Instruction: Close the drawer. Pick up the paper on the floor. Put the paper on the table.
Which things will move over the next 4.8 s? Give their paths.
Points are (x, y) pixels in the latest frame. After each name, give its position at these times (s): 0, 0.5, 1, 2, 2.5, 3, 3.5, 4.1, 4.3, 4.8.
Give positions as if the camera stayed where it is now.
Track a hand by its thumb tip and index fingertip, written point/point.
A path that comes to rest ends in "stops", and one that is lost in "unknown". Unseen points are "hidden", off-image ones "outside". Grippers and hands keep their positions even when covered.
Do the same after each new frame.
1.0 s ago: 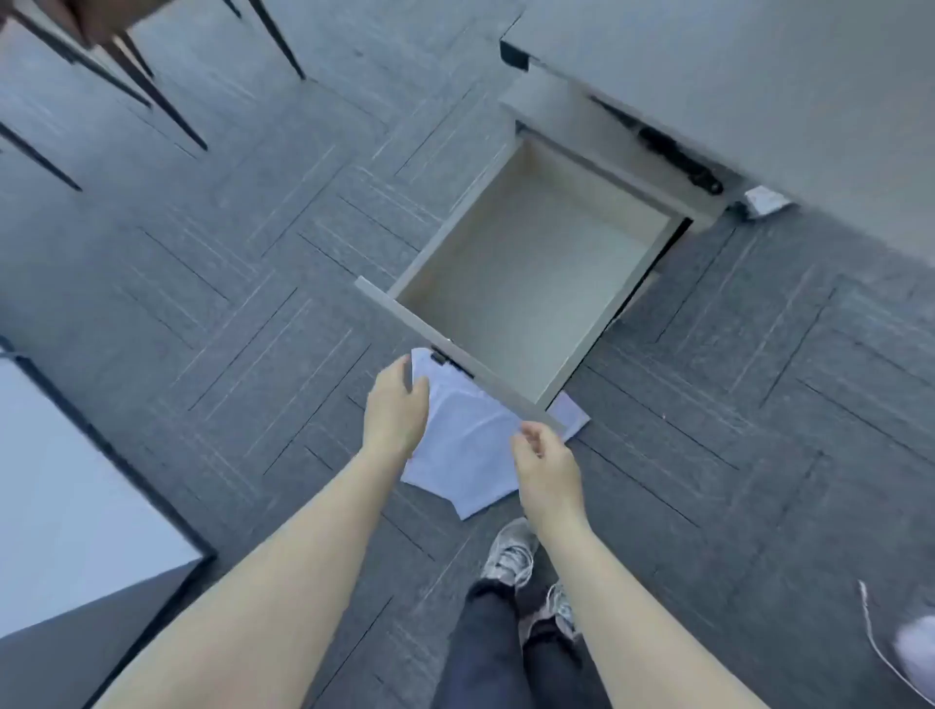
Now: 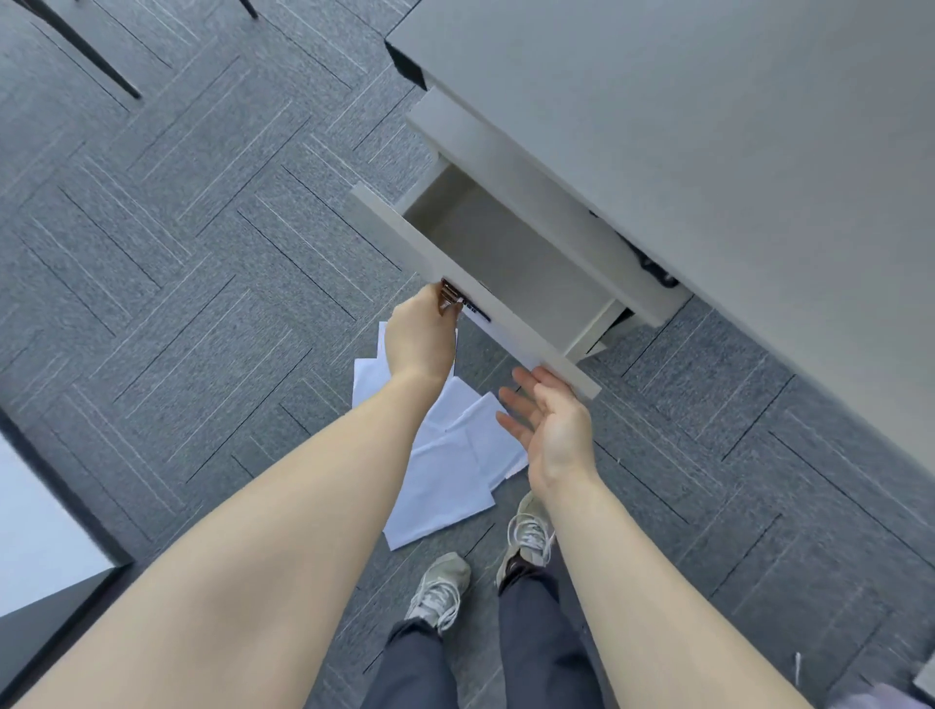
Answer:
light grey drawer with black lock: (497, 278) (539, 238) (537, 240) hidden hidden hidden hidden (524, 279) stops
bunch of white paper sheets: (443, 446) (443, 446) (443, 446) (445, 436) (443, 418) (448, 414) (470, 406) (413, 313) (416, 205) outside
left hand: (452, 299)/(450, 300) (507, 236)/(499, 237) (500, 231)/(492, 253) (347, 436)/(342, 431) (394, 405)/(389, 396) (405, 404)/(403, 405) (420, 394)/(414, 377) (300, 380)/(303, 369) (126, 263)/(136, 257) unknown
right hand: (533, 384)/(531, 369) (593, 319)/(587, 303) (588, 320)/(586, 305) (445, 501)/(455, 504) (450, 461)/(457, 455) (446, 431)/(449, 431) (469, 411)/(492, 402) (361, 407)/(375, 417) (234, 330)/(241, 359) unknown

